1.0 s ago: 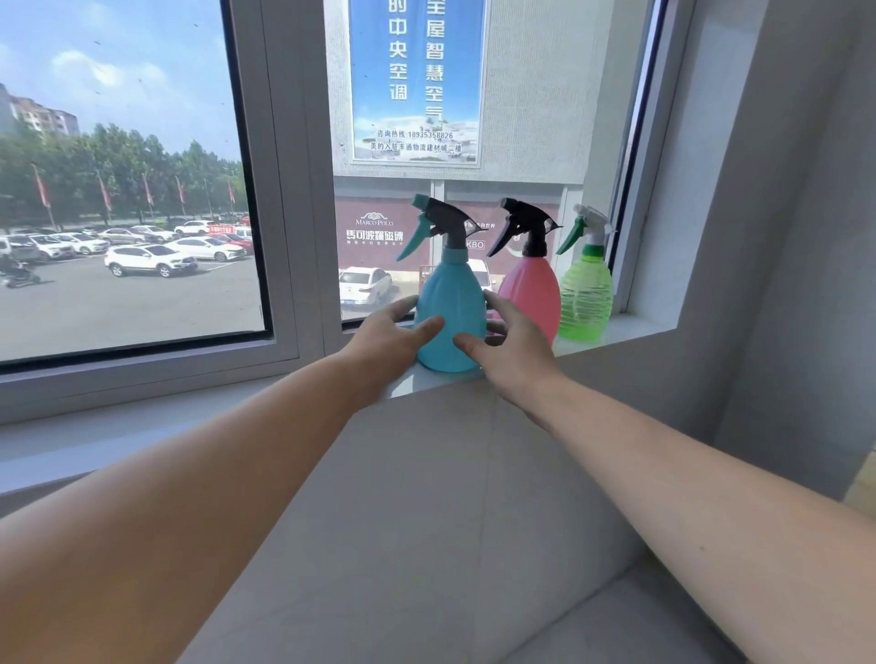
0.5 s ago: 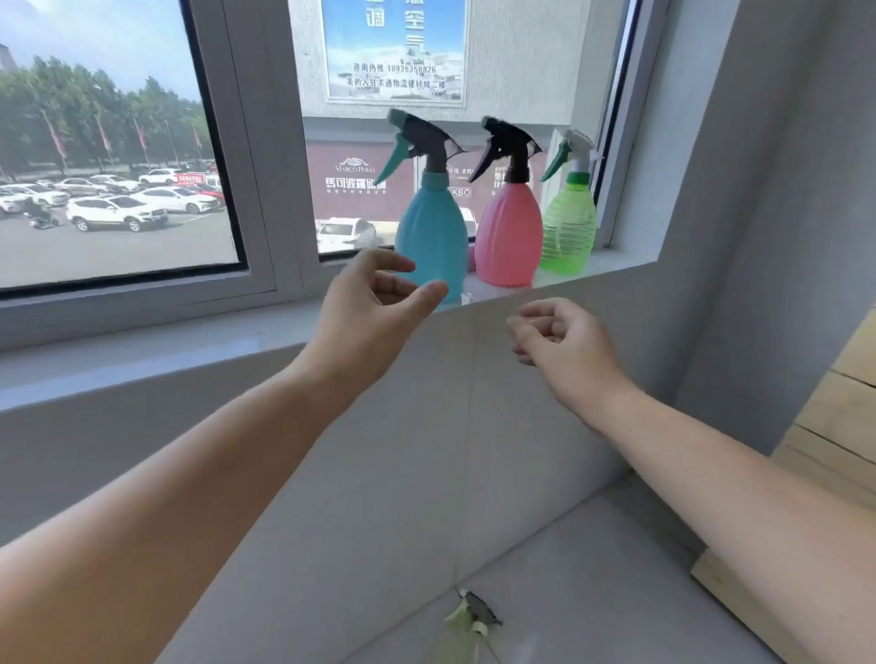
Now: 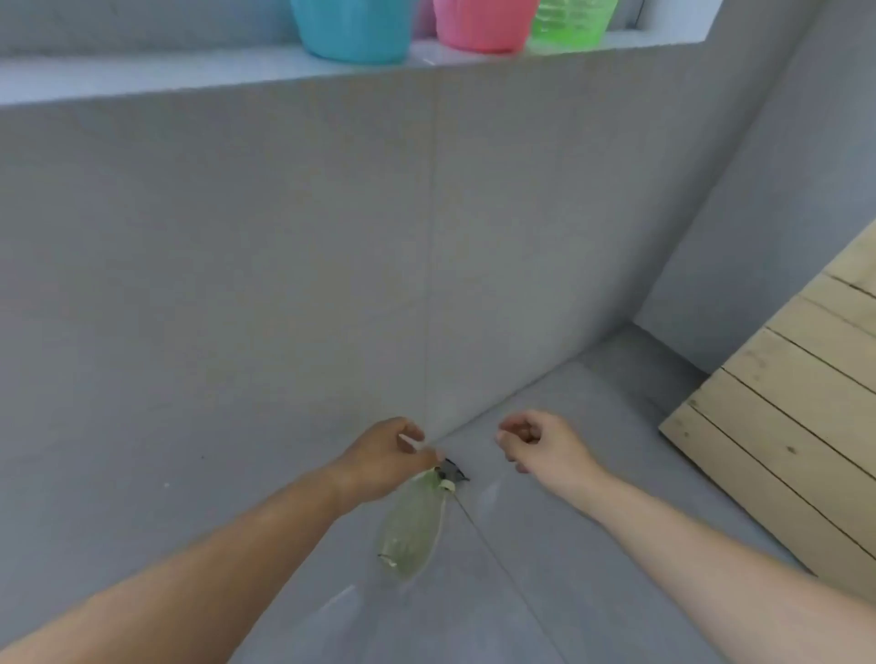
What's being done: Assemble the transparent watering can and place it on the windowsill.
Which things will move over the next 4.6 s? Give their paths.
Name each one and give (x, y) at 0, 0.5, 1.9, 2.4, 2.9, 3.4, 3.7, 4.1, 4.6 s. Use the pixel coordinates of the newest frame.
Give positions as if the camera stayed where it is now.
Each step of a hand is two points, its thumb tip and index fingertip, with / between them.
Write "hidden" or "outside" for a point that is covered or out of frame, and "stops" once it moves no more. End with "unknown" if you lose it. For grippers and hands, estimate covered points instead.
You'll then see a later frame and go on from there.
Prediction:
transparent yellow-green bottle: (412, 526) (418, 513) (837, 651) outside outside outside outside outside outside
gray and pale green spray head with tube: (449, 472) (443, 466) outside hidden outside outside outside outside outside
left hand: (445, 454)/(425, 444) (434, 519)/(398, 498) (681, 582)/(658, 530) outside/(698, 579) outside/(723, 581) outside/(746, 602) outside/(802, 623) outside/(801, 626) outside/(794, 646)
right hand: (495, 438)/(500, 436) (444, 470)/(465, 467) outside outside outside outside outside outside outside

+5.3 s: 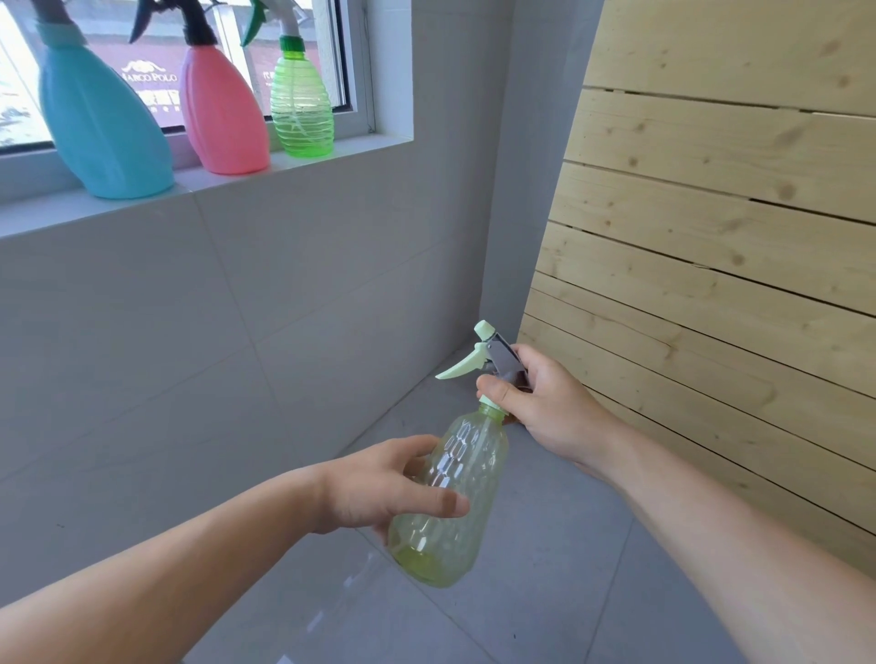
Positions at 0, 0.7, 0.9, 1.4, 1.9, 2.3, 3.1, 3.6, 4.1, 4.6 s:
transparent yellow-green bottle: (450, 498) (448, 501) (445, 495) (450, 502) (449, 488) (452, 462) (446, 433) (310, 287) outside outside
gray and pale green spray head with tube: (500, 357) (500, 361) (500, 356) (501, 362) (500, 351) (503, 323) (498, 308) (294, 105) outside outside
left hand: (464, 503)/(461, 480) (465, 509)/(464, 481) (464, 503)/(461, 473) (468, 507)/(464, 479) (467, 493)/(467, 465) (461, 448)/(464, 463) (468, 434)/(451, 414) (289, 281)/(306, 242) outside outside
right hand: (480, 381)/(480, 374) (467, 386)/(487, 390) (473, 395)/(474, 380) (466, 392)/(488, 392) (477, 391)/(479, 372) (498, 355)/(485, 348) (494, 351)/(487, 354) (332, 297)/(319, 242) outside outside

